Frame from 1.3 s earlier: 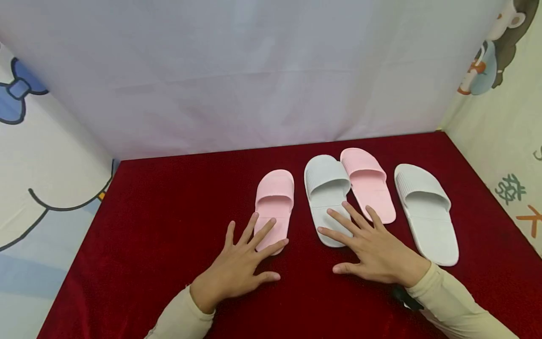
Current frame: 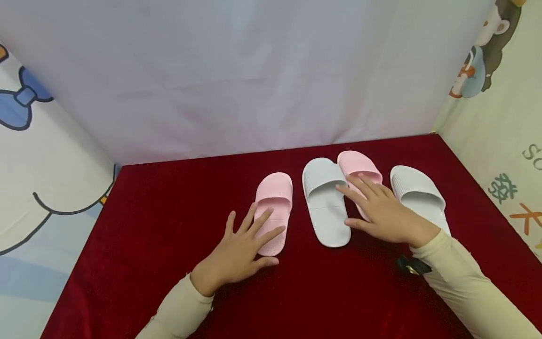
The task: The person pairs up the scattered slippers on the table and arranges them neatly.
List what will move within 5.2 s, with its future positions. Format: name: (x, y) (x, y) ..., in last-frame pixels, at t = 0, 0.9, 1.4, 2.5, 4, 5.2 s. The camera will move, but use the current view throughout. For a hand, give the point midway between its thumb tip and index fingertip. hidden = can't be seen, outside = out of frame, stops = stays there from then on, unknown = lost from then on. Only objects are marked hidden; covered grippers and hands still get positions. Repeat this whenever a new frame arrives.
pink slipper: (274, 213) (274, 214) (274, 222) (273, 242) (281, 248) (288, 252)
pink slipper: (364, 181) (366, 190) (374, 206) (386, 236) (369, 244) (346, 253)
left hand: (278, 237) (282, 188) (279, 196) (273, 217) (275, 222) (282, 224)
right hand: (333, 202) (340, 168) (348, 184) (367, 207) (354, 215) (333, 222)

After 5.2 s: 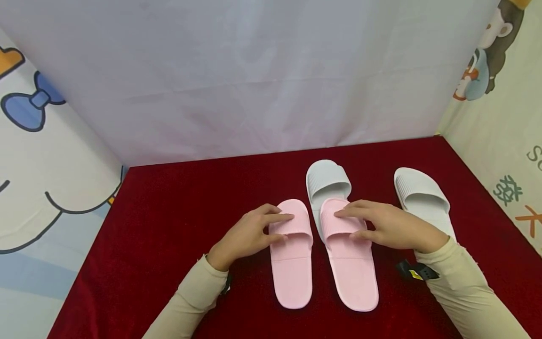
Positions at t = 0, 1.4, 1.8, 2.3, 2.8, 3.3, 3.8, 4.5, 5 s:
pink slipper: (291, 252) (276, 254) (267, 246) (259, 235) (255, 226) (253, 217) (249, 211) stops
pink slipper: (349, 253) (322, 255) (311, 247) (302, 235) (296, 224) (293, 215) (289, 208) stops
left hand: (285, 225) (272, 228) (263, 220) (256, 212) (252, 203) (249, 196) (246, 191) stops
right hand: (337, 223) (309, 226) (300, 218) (291, 209) (285, 199) (282, 193) stops

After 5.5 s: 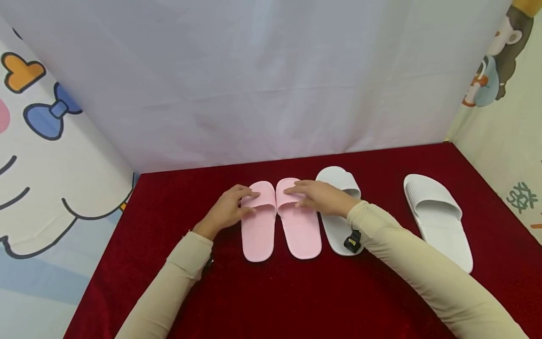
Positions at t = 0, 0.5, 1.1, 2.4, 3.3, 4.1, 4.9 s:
white slipper: (340, 211) (340, 211) (340, 211) (349, 219) (354, 252) stops
white slipper: (438, 222) (438, 222) (438, 222) (440, 223) (443, 236) (438, 243) (432, 247)
left hand: (255, 201) (255, 201) (256, 200) (333, 196) (336, 223) stops
right hand: (286, 197) (312, 199) (391, 189) (415, 191) (419, 204) (418, 212) (412, 217)

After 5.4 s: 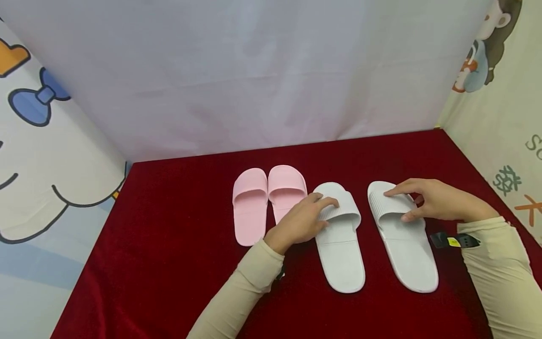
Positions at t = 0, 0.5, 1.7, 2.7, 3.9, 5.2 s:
white slipper: (339, 236) (339, 237) (341, 241) (337, 233) (335, 221) (339, 212)
white slipper: (402, 235) (392, 236) (388, 239) (385, 234) (383, 221) (387, 213)
left hand: (326, 213) (327, 214) (328, 213) (326, 206) (324, 197) (327, 190)
right hand: (383, 207) (374, 208) (367, 207) (366, 204) (364, 194) (368, 188)

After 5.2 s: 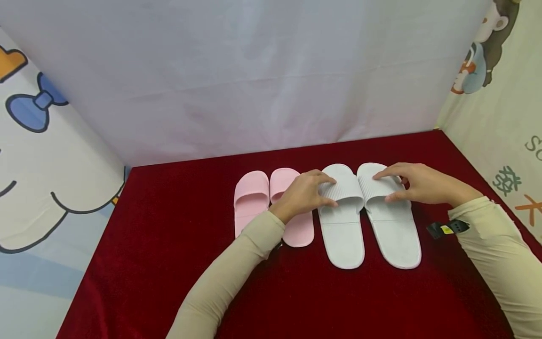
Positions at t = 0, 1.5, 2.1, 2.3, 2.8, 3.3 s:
white slipper: (341, 215) (333, 200) stops
white slipper: (390, 215) (378, 199) stops
left hand: (329, 193) (322, 180) stops
right hand: (370, 189) (360, 177) (357, 177) stops

